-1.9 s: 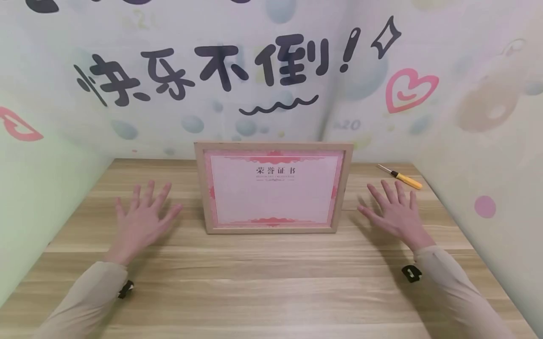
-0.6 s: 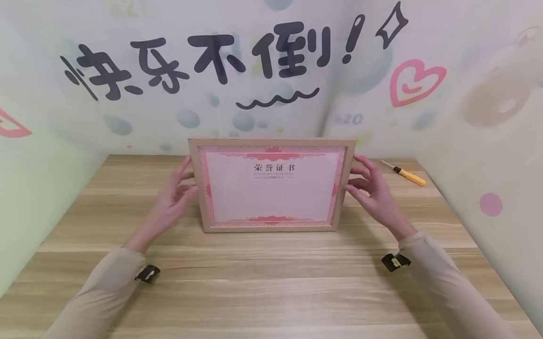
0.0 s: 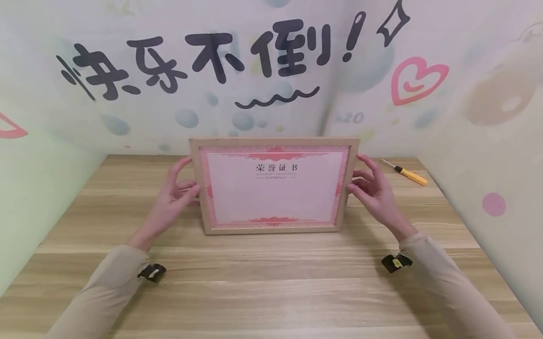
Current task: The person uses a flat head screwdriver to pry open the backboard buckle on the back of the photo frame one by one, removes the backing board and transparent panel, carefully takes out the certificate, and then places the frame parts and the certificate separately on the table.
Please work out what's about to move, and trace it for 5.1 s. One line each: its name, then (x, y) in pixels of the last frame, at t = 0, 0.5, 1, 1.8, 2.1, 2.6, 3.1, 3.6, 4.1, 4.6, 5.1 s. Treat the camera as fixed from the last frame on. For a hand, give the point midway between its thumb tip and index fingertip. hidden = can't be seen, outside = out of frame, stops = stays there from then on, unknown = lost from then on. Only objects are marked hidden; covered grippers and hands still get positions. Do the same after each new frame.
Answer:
wooden photo frame with certificate: (274, 188) (275, 184) (275, 183) (272, 176) (270, 174) (275, 180) (277, 183) (276, 184) (277, 186) (279, 195) (275, 205)
left hand: (195, 172) (194, 167) (194, 165) (192, 162) (193, 166) (201, 182) (199, 179) (204, 183) (204, 186) (208, 196) (207, 206)
right hand: (352, 173) (356, 167) (356, 165) (350, 161) (341, 169) (347, 179) (347, 183) (348, 182) (346, 183) (346, 188) (341, 198)

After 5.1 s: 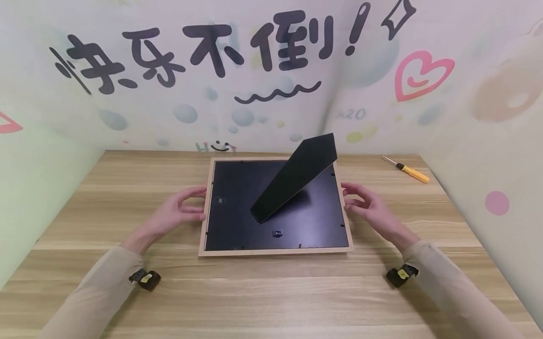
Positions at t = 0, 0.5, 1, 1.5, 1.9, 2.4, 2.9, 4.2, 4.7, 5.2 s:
wooden photo frame with certificate: (275, 202) (268, 214) (266, 217) (266, 218) (266, 217) (266, 217) (266, 218) (284, 211) stops
yellow-handled flat head screwdriver: (408, 169) (408, 169) (408, 169) (408, 169) (408, 169) (408, 169) (406, 168) (403, 165) (385, 154) (322, 174)
left hand: (206, 203) (204, 212) (201, 215) (202, 214) (205, 204) (213, 193) (210, 214) (226, 212) unknown
right hand: (342, 195) (333, 206) (330, 210) (330, 209) (333, 206) (367, 185) (403, 169) (406, 169) (388, 158) (330, 179)

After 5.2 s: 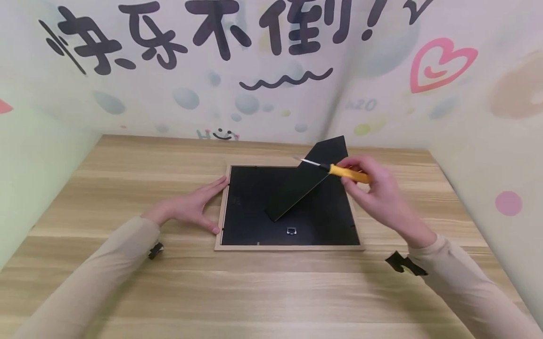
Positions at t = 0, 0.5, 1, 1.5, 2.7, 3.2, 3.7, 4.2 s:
yellow-handled flat head screwdriver: (336, 170) (288, 190) (262, 217) (254, 223) (248, 218) (236, 211) (225, 204) (219, 201)
right hand: (341, 174) (295, 194) (269, 218) (260, 226) (250, 222) (236, 218) (220, 212) (215, 210)

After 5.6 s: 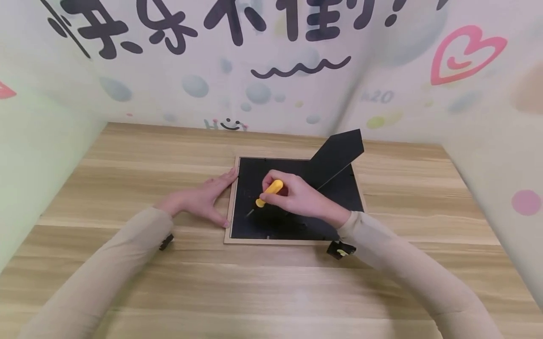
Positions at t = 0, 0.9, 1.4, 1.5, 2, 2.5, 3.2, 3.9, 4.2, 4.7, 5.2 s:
yellow-handled flat head screwdriver: (263, 200) (281, 202) (276, 201) (277, 202) (274, 203) (275, 203) (278, 209) (277, 222) (276, 227) (283, 222) (300, 214)
left hand: (233, 198) (233, 210) (236, 213) stops
right hand: (262, 196) (278, 181) (271, 180) (272, 181) (269, 182) (269, 183) (272, 194) (266, 225) (265, 234) (270, 226) (294, 206)

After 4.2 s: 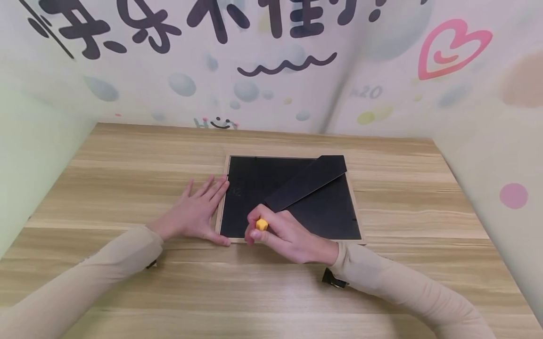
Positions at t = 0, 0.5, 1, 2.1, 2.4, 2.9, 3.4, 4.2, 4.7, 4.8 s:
yellow-handled flat head screwdriver: (261, 226) (269, 221) (287, 212) (265, 178) (261, 176) (258, 176) (253, 172) (235, 165) (230, 165) (225, 163)
left hand: (228, 212) (229, 215) (227, 219) (225, 181) stops
right hand: (250, 232) (256, 224) (281, 204) (266, 177) (263, 177) (261, 177) (255, 172) (234, 162) (227, 160) (221, 159)

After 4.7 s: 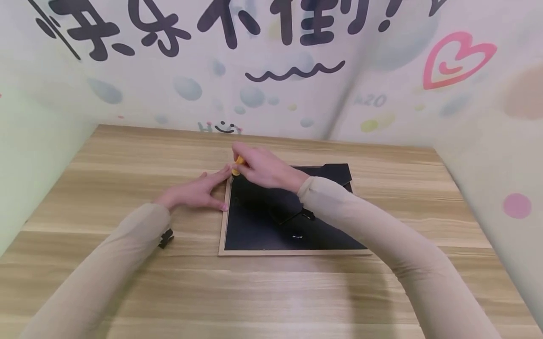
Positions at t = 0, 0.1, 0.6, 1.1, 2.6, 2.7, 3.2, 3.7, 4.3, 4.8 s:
wooden photo frame with certificate: (293, 206) (293, 206) (293, 206) (293, 206) (301, 216) stops
yellow-handled flat head screwdriver: (237, 169) (232, 168) (228, 164) (234, 163) (283, 179) (282, 181) (277, 182) (270, 182) (276, 158) (278, 155)
left hand: (230, 186) (231, 187) (231, 188) (231, 187) (247, 189) stops
right hand: (234, 165) (228, 164) (223, 163) (229, 164) (285, 181) (283, 183) (278, 183) (273, 182) (276, 155) (279, 152)

